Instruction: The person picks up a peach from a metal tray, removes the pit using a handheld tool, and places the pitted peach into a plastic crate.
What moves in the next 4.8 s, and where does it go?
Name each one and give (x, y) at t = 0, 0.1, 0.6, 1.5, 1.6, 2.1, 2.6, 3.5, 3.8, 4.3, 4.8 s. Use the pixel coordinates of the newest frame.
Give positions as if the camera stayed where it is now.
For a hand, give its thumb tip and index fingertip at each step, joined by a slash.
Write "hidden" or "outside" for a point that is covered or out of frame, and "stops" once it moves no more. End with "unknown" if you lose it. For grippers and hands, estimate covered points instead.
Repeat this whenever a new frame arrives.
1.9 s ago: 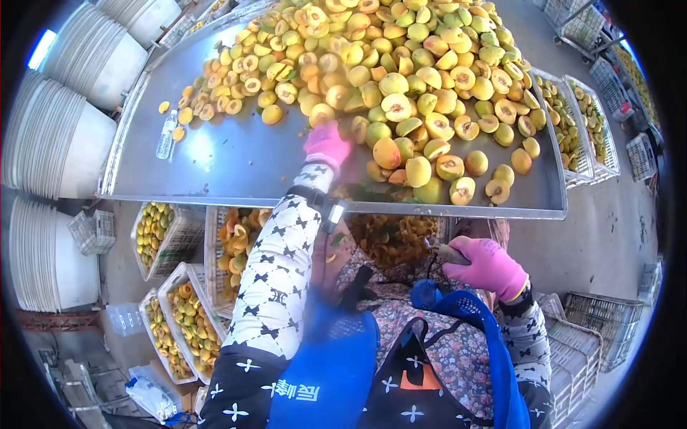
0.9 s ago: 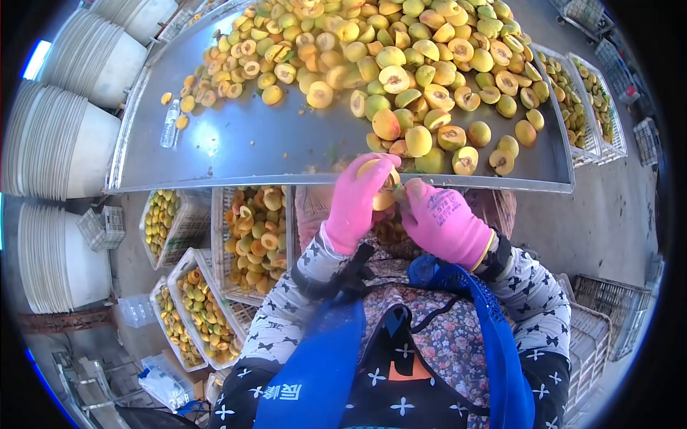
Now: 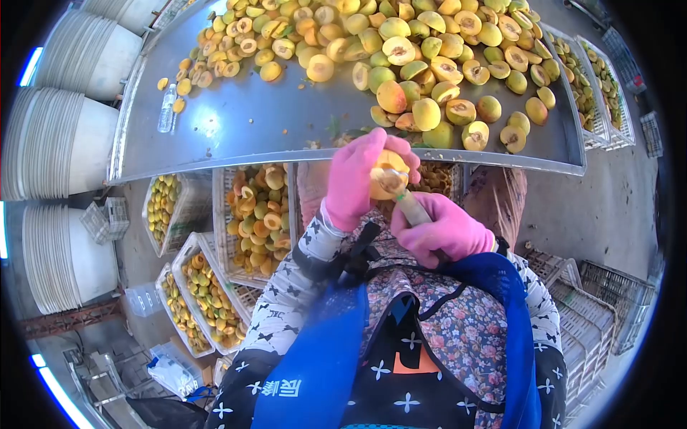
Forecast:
metal pitting tool: (409, 206) (411, 222) (467, 194) (412, 163) (412, 165) (415, 175) (419, 200) (438, 153) (407, 135) (409, 148) (410, 176)
yellow-green peach half: (388, 176) (379, 191) hidden hidden hidden hidden hidden hidden hidden hidden hidden
red-blushed peach half: (391, 97) (391, 97) (393, 93) (391, 161) (393, 166) (393, 154) (395, 181) hidden hidden hidden hidden
yellow peach half: (381, 116) (381, 116) (381, 116) (381, 116) (381, 116) (381, 116) (381, 116) (361, 99) (375, 130) (395, 142) (422, 138)
left hand: (381, 136)/(407, 149) (379, 168)/(389, 168) (406, 95)/(374, 83) (383, 140)/(394, 126) (386, 145)/(397, 132) (382, 132)/(394, 122) (397, 151)/(417, 161) (366, 97)/(367, 78) (350, 115)/(375, 96) (394, 119)/(389, 101) (405, 112)/(417, 121)
right hand: (402, 246)/(401, 240) (413, 258)/(413, 252) (471, 211)/(479, 194) (420, 182)/(420, 147) (422, 183)/(422, 152) (404, 203)/(417, 203) (413, 235)/(403, 234) (429, 181)/(439, 150) (404, 161)/(415, 134) (416, 166)/(428, 153) (401, 213)/(402, 204)

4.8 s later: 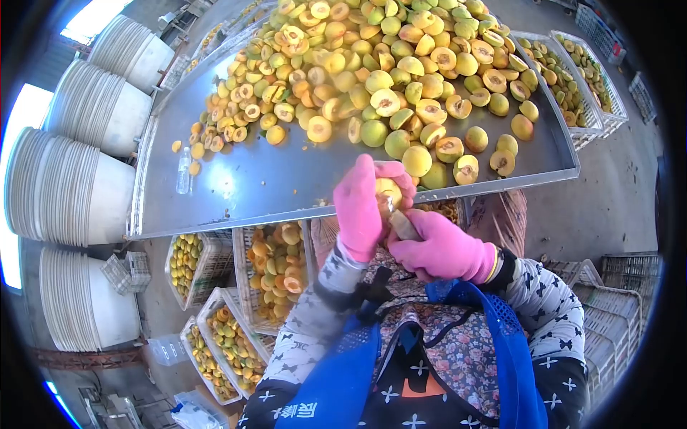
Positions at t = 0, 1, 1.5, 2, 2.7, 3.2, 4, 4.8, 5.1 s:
metal pitting tool: (399, 222) (405, 252) (441, 226) (394, 189) (392, 202) (396, 199) (391, 211) (413, 268) (450, 235)
yellow peach half: (386, 196) (385, 218) hidden hidden hidden hidden hidden hidden hidden
yellow peach half: (319, 129) (319, 129) (319, 129) (319, 155) (363, 186) (374, 186) (378, 191) (365, 238) hidden
left hand: (382, 170)/(396, 174) (393, 183)/(412, 210) (308, 139)/(288, 134) (316, 149)/(320, 130) (365, 173)/(363, 156) (371, 171)/(367, 159) (349, 167)/(374, 163) (368, 217)/(376, 223) (358, 186)/(344, 168)
right hand: (394, 255)/(396, 247) (408, 277)/(409, 272) (446, 249)/(453, 232) (393, 208)/(394, 181) (398, 224)/(404, 203) (399, 216)/(406, 200) (391, 234)/(399, 213) (417, 292)/(417, 283) (451, 251)/(460, 236)

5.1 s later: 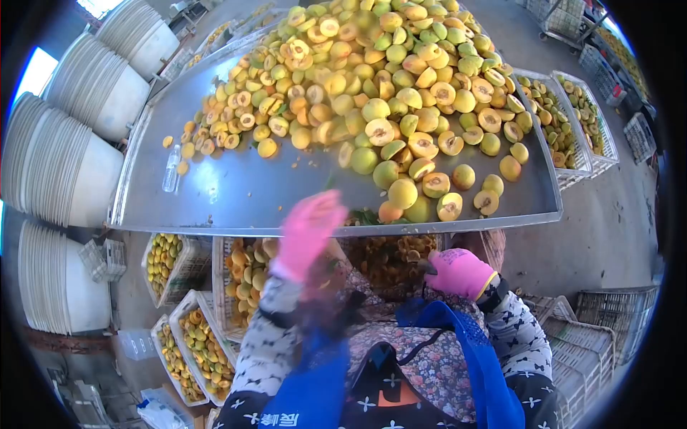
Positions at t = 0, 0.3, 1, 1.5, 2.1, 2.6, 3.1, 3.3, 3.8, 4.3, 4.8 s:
metal pitting tool: (427, 268) (449, 242) (388, 230) (387, 250) (375, 262) (427, 270) (458, 278) (454, 242) (404, 200) (394, 229) (398, 234)
round yellow peach half: (403, 193) (399, 192) (366, 222) (369, 233) (373, 233) hidden hidden hidden hidden hidden hidden
peach half with dark pit: (436, 184) (436, 184) (436, 184) (436, 184) (436, 184) (436, 184) (447, 208) (396, 188) (372, 216) (375, 219) (382, 225)
left hand: (344, 216)/(332, 195) (416, 202)/(399, 176) (367, 216)/(373, 194) (366, 213)/(372, 203) (361, 207)/(381, 216) (279, 239)/(274, 225) (449, 216)/(456, 199) (406, 188)/(401, 168) (374, 217)/(380, 196) (366, 206)/(373, 189) (381, 209)/(384, 196)
right hand: (426, 283)/(436, 270) (447, 259)/(457, 252) (388, 248)/(395, 219) (386, 271)/(390, 249) (367, 288)/(370, 280) (429, 281)/(436, 272) (458, 291)/(467, 280) (449, 262)/(453, 245) (399, 221)/(408, 204) (394, 245)/(403, 226) (399, 246)/(408, 235)

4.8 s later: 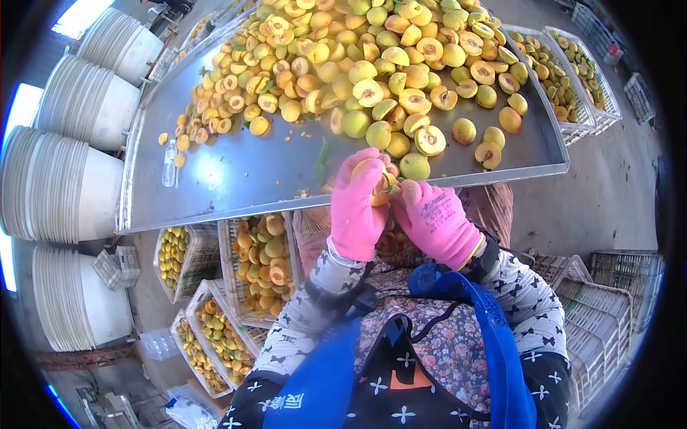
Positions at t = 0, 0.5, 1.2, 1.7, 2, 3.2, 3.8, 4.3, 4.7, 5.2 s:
metal pitting tool: (395, 192) (392, 199) (389, 217) (418, 255) (432, 231) (487, 177) (400, 168) (393, 188) (389, 193) (380, 215)
pale yellow peach half: (430, 140) (430, 140) (430, 140) (430, 140) (430, 140) hidden (370, 183) (359, 184) stops
left hand: (372, 165)/(374, 152) (373, 178)/(369, 165) (361, 157)/(384, 165) (280, 226)/(282, 219) (253, 205)/(252, 203) (388, 172)/(393, 159) (366, 186)/(375, 161) (377, 197)/(361, 159) (363, 179)/(360, 157) (356, 171)/(361, 163)
right hand: (398, 205)/(406, 192) (401, 215)/(405, 198) (382, 241)/(383, 244) (428, 266)/(432, 256) (439, 246)/(445, 236) (468, 190)/(471, 186) (389, 190)/(397, 166) (394, 204)/(402, 188) (395, 207)/(400, 187) (377, 238)/(383, 220)

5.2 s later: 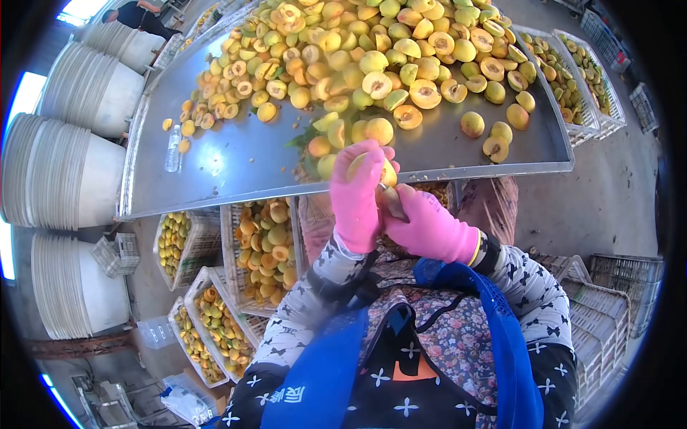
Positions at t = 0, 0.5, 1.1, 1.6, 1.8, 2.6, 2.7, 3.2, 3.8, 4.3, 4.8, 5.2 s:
metal pitting tool: (391, 201) (396, 211) (437, 232) (441, 210) (398, 185) (391, 217) (402, 225) (433, 201) (416, 195) (400, 170) (391, 193) (386, 192)
pale yellow peach half: (375, 172) (389, 182) hidden hidden hidden hidden hidden hidden hidden hidden hidden hidden
orange peach half: (319, 147) (319, 147) (319, 147) (313, 141) (318, 155) (380, 192) (388, 197) hidden hidden hidden hidden hidden
green peach half: (327, 166) (327, 166) (327, 166) (327, 166) (327, 166) (327, 166) (327, 166) (327, 166) (340, 160) (369, 158) (374, 156) (373, 154)
left hand: (370, 153)/(375, 147) (376, 150)/(394, 163) (268, 204)/(266, 194) (323, 139)/(317, 132) (291, 143)/(322, 132) (360, 162)/(391, 172) (389, 168)/(404, 177) (274, 187)/(273, 179) (352, 170)/(333, 151) (338, 136)/(371, 121) (372, 150)/(374, 132) (342, 134)/(366, 132)
right hand: (388, 223)/(394, 206) (391, 240)/(391, 239) (439, 235)/(443, 223) (443, 227)/(444, 212) (401, 208)/(400, 179) (387, 240)/(393, 238) (397, 258)/(394, 257) (438, 219)/(445, 205) (416, 215)/(416, 195) (400, 186)/(405, 158) (386, 210)/(392, 195) (381, 216)/(390, 201)

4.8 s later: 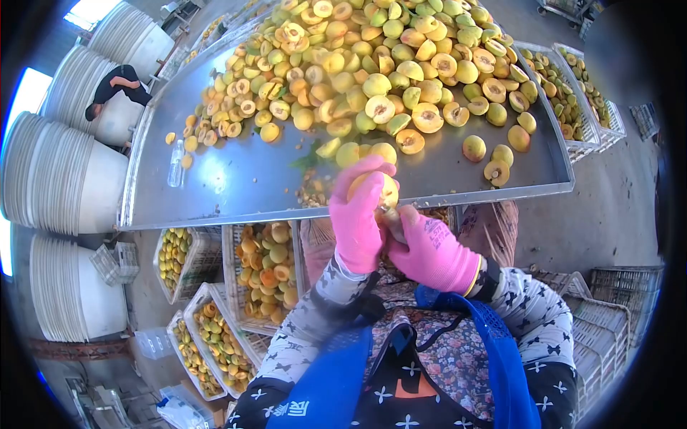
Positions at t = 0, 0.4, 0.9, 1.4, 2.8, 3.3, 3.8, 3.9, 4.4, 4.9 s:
metal pitting tool: (393, 223) (387, 222) (382, 223) (386, 231) (457, 246) (388, 187) (385, 197) (389, 201) (381, 220) (386, 233)
yellow-green peach half: (348, 154) (348, 154) (348, 154) (348, 154) (352, 155) (356, 178) (362, 189) (362, 194) (366, 188) (378, 198)
left hand: (375, 182)/(377, 163) (346, 167)/(369, 162) (342, 166)/(369, 167) (361, 161)/(387, 179) (354, 166)/(353, 133) (329, 171)/(341, 149) (371, 185)/(364, 159) (373, 188)/(364, 161) (337, 170)/(360, 159) (357, 181)/(371, 176)
right hand: (387, 239)/(394, 225) (382, 245)/(391, 230) (376, 245)/(385, 225) (378, 258)/(379, 253) (460, 261)/(465, 242) (383, 212)/(387, 184) (390, 214)/(399, 199) (396, 213)/(405, 201) (375, 245)/(380, 233) (384, 260)/(383, 257)

